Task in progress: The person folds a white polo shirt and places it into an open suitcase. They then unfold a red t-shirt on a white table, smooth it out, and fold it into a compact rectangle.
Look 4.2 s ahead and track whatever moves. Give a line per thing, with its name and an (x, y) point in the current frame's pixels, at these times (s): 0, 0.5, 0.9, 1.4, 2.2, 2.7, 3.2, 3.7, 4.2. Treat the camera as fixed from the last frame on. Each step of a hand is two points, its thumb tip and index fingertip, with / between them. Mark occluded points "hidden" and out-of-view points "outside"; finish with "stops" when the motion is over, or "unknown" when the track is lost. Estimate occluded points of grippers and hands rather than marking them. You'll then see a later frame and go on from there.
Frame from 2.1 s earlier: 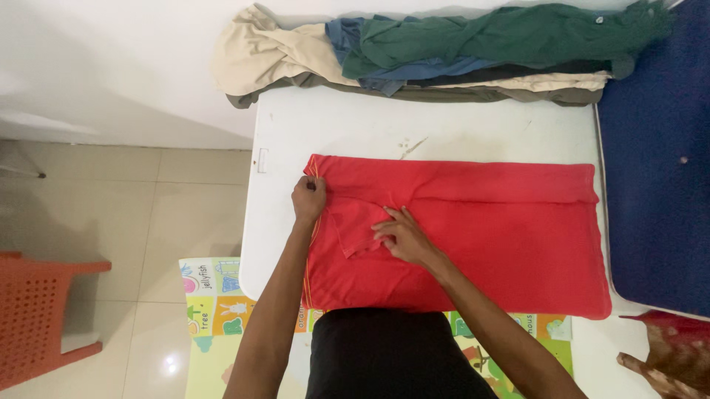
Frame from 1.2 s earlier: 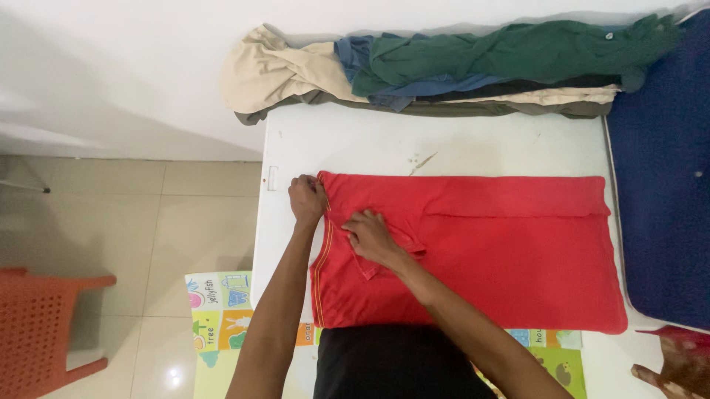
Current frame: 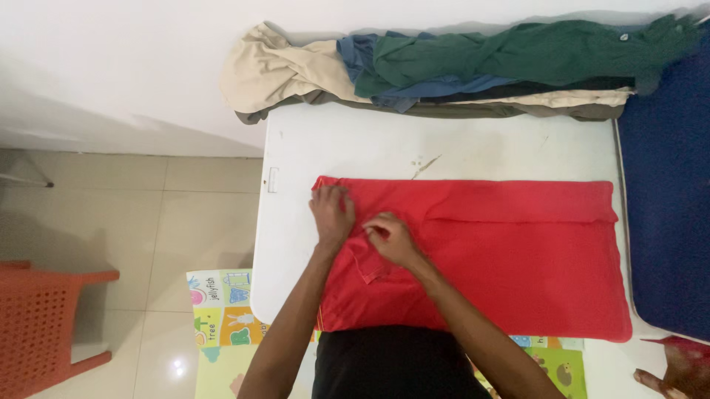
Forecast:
left hand: (347, 199)/(346, 191) (429, 225)/(433, 214) (440, 215)/(440, 210) (440, 214)/(442, 206) (442, 222)/(437, 212) (474, 210)/(471, 187) (494, 210)/(478, 179) (494, 211)/(478, 179) (466, 211)/(464, 190)
right hand: (370, 231)/(365, 227) (544, 221)/(540, 219) (600, 214)/(592, 218) (603, 220)/(599, 225) (600, 222)/(596, 223) (522, 204)/(527, 193) (512, 201)/(523, 181) (562, 203)/(588, 188) (559, 205)/(586, 191)

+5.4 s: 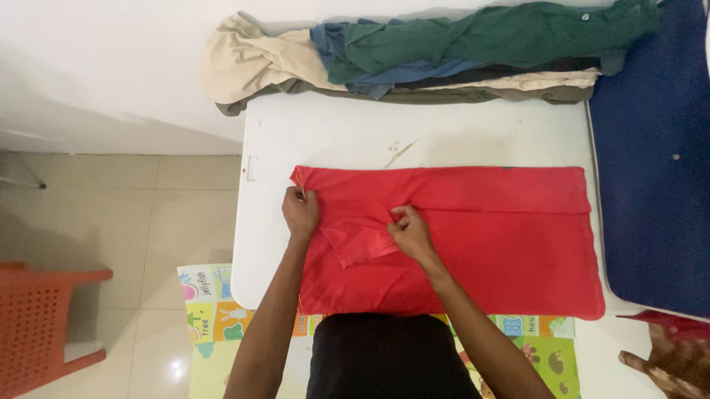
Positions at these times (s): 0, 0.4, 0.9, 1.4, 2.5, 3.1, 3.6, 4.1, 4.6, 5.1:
left hand: (308, 191)/(303, 190) (305, 173)/(301, 176) (301, 162)/(300, 171) (320, 175)/(313, 162) (387, 220)/(383, 218) (384, 198)/(381, 175) (378, 203)/(361, 169) (339, 183)/(318, 158) (353, 186)/(332, 157) (401, 201)/(387, 169)
right hand: (390, 225)/(394, 213) (388, 230)/(391, 218) (402, 218)/(403, 213) (394, 227)/(395, 219) (434, 206)/(430, 200) (411, 188)/(422, 170) (396, 199)/(423, 169) (396, 199)/(423, 170) (396, 199)/(424, 171) (437, 182)/(445, 166)

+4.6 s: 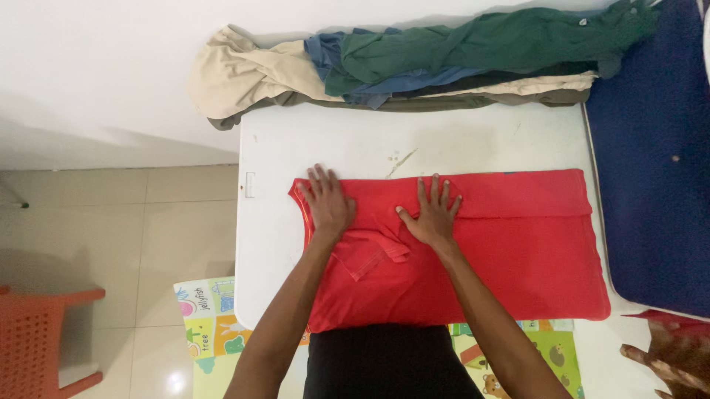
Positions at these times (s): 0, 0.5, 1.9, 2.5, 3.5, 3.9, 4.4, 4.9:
left hand: (352, 199)/(329, 170) (402, 212)/(386, 180) (473, 212)/(465, 177) (486, 211)/(475, 179) (484, 213)/(485, 207) (463, 215)/(464, 203) (358, 233)/(358, 227) (363, 279)/(361, 255)
right hand: (397, 210)/(423, 180) (437, 191)/(444, 175) (517, 205)/(543, 184) (519, 203)/(544, 182) (554, 215)/(554, 208) (530, 214)/(535, 207) (412, 259)/(408, 239) (397, 251)/(396, 237)

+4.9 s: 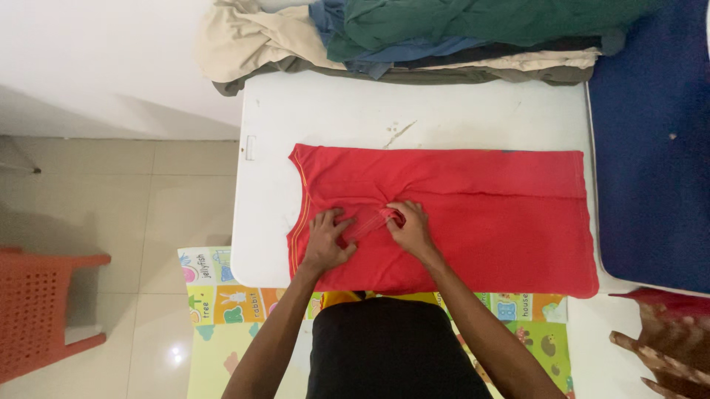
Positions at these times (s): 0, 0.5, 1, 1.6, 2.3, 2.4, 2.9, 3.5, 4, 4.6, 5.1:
left hand: (354, 244)/(353, 220) (336, 215)/(335, 210) (341, 225)/(339, 212) (323, 175)/(317, 163) (320, 158)/(314, 148) (318, 157)/(311, 147) (319, 160)/(309, 149) (323, 206)/(318, 196) (319, 205)/(314, 202) (357, 184)/(354, 165) (357, 182)/(339, 152)
right hand: (389, 219)/(389, 205) (395, 218)/(386, 205) (389, 216)/(385, 209) (386, 172)/(387, 159) (391, 164)/(401, 148) (393, 166)/(402, 150) (393, 160)/(401, 149) (401, 196)/(402, 186) (402, 194)/(405, 189) (383, 166)/(386, 149) (372, 174)/(382, 152)

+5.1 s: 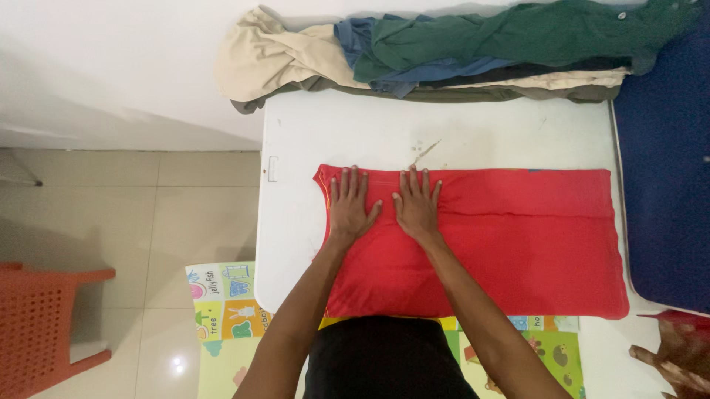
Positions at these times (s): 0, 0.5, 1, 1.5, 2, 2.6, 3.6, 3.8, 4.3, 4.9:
red t-shirt with yellow stitching: (470, 242) (470, 241) (470, 240) (464, 241) (466, 236) (470, 226) (477, 189) (476, 186) (474, 182) (473, 189)
left hand: (380, 203)/(362, 172) (375, 197)/(346, 168) (369, 198)/(348, 172) (404, 211)/(390, 184) (409, 209)/(388, 186) (413, 193)/(392, 170) (418, 148)/(398, 126) (418, 143)/(397, 121) (413, 138)/(393, 116) (421, 202)/(409, 182)
right hand: (394, 194)/(404, 172) (395, 193)/(406, 170) (410, 195)/(417, 173) (445, 227)/(457, 204) (543, 204)/(565, 187) (540, 191)/(563, 171) (544, 146)/(566, 127) (543, 142)/(566, 122) (542, 135)/(565, 115) (520, 207)/(532, 187)

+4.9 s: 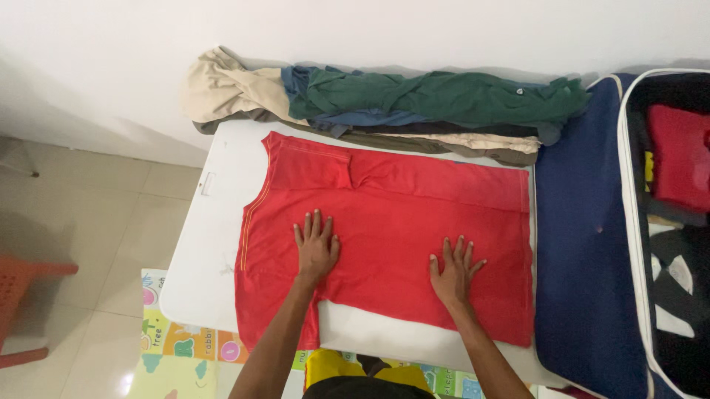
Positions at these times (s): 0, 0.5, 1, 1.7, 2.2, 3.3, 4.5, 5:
red t-shirt with yellow stitching: (388, 233) (388, 238) (384, 242) (384, 237) (384, 221) (394, 210) (394, 205) (391, 205)
left hand: (336, 238)/(329, 217) (317, 279)/(314, 260) (302, 314)/(302, 297) (293, 286)/(294, 280) (306, 236)/(302, 235) (324, 210)/(314, 207) (379, 216)/(377, 203) (381, 215)/(375, 205)
right hand: (432, 256)/(448, 238) (448, 310)/(461, 295) (456, 335)/(461, 320) (476, 309)/(484, 313) (486, 270)/(497, 273) (484, 229)/(493, 228) (512, 234)/(519, 224) (526, 224)/(527, 211)

